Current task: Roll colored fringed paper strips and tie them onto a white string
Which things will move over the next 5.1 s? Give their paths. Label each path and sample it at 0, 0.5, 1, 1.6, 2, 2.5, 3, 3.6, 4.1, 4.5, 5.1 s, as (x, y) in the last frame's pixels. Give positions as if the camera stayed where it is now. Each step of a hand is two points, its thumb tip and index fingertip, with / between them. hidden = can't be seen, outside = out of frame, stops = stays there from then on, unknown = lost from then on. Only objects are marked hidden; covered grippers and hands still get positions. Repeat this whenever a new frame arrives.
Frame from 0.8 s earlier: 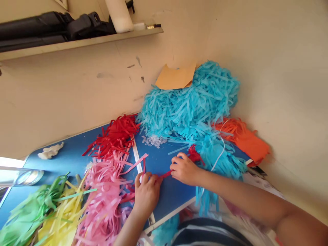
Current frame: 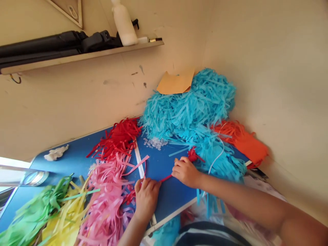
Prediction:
red fringed paper strip: (166, 178) (168, 179) (170, 177) (163, 178) (172, 195) (173, 200) (178, 209) (172, 219) (167, 214) (166, 219) (161, 230)
left hand: (157, 185)/(162, 183) (157, 184)/(156, 188) (159, 185)/(167, 180) (159, 179)/(163, 181) (154, 192)/(159, 191) (155, 191)/(161, 193) (161, 203)/(165, 199) (160, 200)/(164, 201) (159, 201)/(161, 202) (157, 195)/(158, 194) (149, 194)/(154, 196)
right hand: (172, 172)/(174, 176) (176, 172)/(178, 174) (176, 171)/(177, 171) (166, 175)/(168, 177) (158, 190)/(162, 191) (166, 188)/(163, 190) (168, 200)/(170, 211) (165, 203)/(169, 199) (160, 188)/(161, 187) (158, 152)/(159, 152) (132, 169)/(129, 169)

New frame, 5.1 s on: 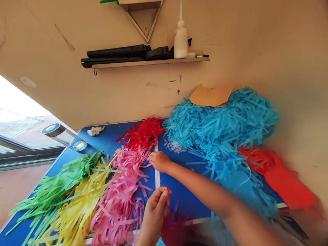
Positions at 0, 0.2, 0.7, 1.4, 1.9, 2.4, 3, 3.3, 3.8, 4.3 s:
red fringed paper strip: (173, 227) (167, 226) (158, 221) (182, 213) (183, 210) (180, 203) (183, 204) (185, 202) (185, 204) (188, 206)
left hand: (168, 189)/(170, 194) (162, 192)/(164, 194) (158, 186)/(159, 187) (183, 192)/(185, 196) (184, 198)/(185, 199) (185, 200)/(185, 197) (189, 199)/(188, 201) (190, 199)/(189, 201) (190, 201)/(189, 203) (188, 199)/(192, 202)
right hand: (150, 162)/(148, 161) (144, 163)/(143, 165) (166, 177)/(164, 177) (189, 191)/(189, 190) (189, 195)/(188, 195) (192, 197)/(191, 195) (193, 195)/(194, 201) (194, 194)/(194, 198) (195, 194)/(195, 201) (193, 197)/(192, 201)

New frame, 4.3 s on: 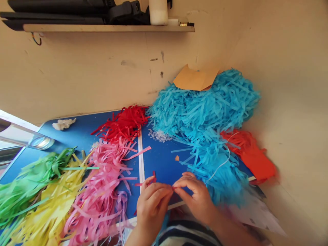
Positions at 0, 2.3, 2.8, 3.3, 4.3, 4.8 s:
red fringed paper strip: (169, 197) (180, 207) hidden hidden (164, 217) (142, 229)
white string: (227, 161) (198, 169) (196, 182) (166, 188) (163, 202) (223, 194)
left hand: (169, 191)/(173, 193) (181, 187)/(180, 190) unknown
right hand: (175, 187)/(173, 191) (186, 179)/(186, 184) (211, 140)/(209, 144) (171, 187)/(171, 197) (165, 193)/(165, 201) unknown

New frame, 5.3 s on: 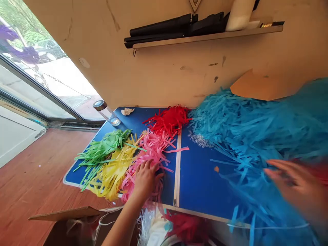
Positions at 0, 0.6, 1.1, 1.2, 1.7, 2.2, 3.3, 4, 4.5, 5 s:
pink fringed paper strip: (150, 164) (144, 165) (146, 160) (149, 160) (147, 163) (149, 162) (137, 150) (172, 149) (185, 157) (195, 166)
left hand: (159, 171)/(158, 165) (130, 175)/(130, 170) (151, 168)/(151, 162) (151, 169)/(151, 165) (137, 172)/(141, 168) (150, 171)/(148, 174) (124, 130)/(124, 131) (173, 133)/(172, 138) (179, 146)/(184, 141) (180, 176)/(189, 171)

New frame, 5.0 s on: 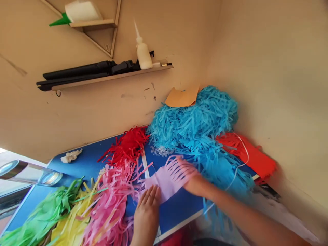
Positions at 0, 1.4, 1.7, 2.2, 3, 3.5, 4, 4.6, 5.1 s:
pink fringed paper strip: (163, 182) (166, 197) (169, 190) (170, 189) (172, 189) (169, 184) stops

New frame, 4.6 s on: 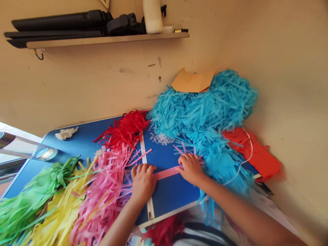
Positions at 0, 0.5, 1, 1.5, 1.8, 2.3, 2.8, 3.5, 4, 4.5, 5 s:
pink fringed paper strip: (168, 173) (167, 171) (165, 171) (167, 169) (164, 169) (163, 170) (164, 172) (168, 173) (167, 173) (174, 194) (169, 221)
left hand: (156, 173)/(157, 173) (161, 175)/(163, 176) (155, 175)/(156, 178) (154, 173)/(159, 172) (158, 174)/(163, 173) (160, 170)/(162, 171) (158, 175)/(161, 176) (157, 175)/(158, 178) (165, 177)/(167, 176) (158, 196)/(166, 192) (161, 197)/(165, 195)
right hand: (177, 166)/(179, 167) (171, 170)/(173, 171) (176, 165)/(178, 166) (174, 164)/(176, 163) (169, 167)/(172, 169) (164, 167)/(166, 166) (169, 168)/(170, 171) (179, 167)/(181, 168) (169, 172)/(172, 175) (164, 194)/(169, 201) (163, 194)/(164, 190)

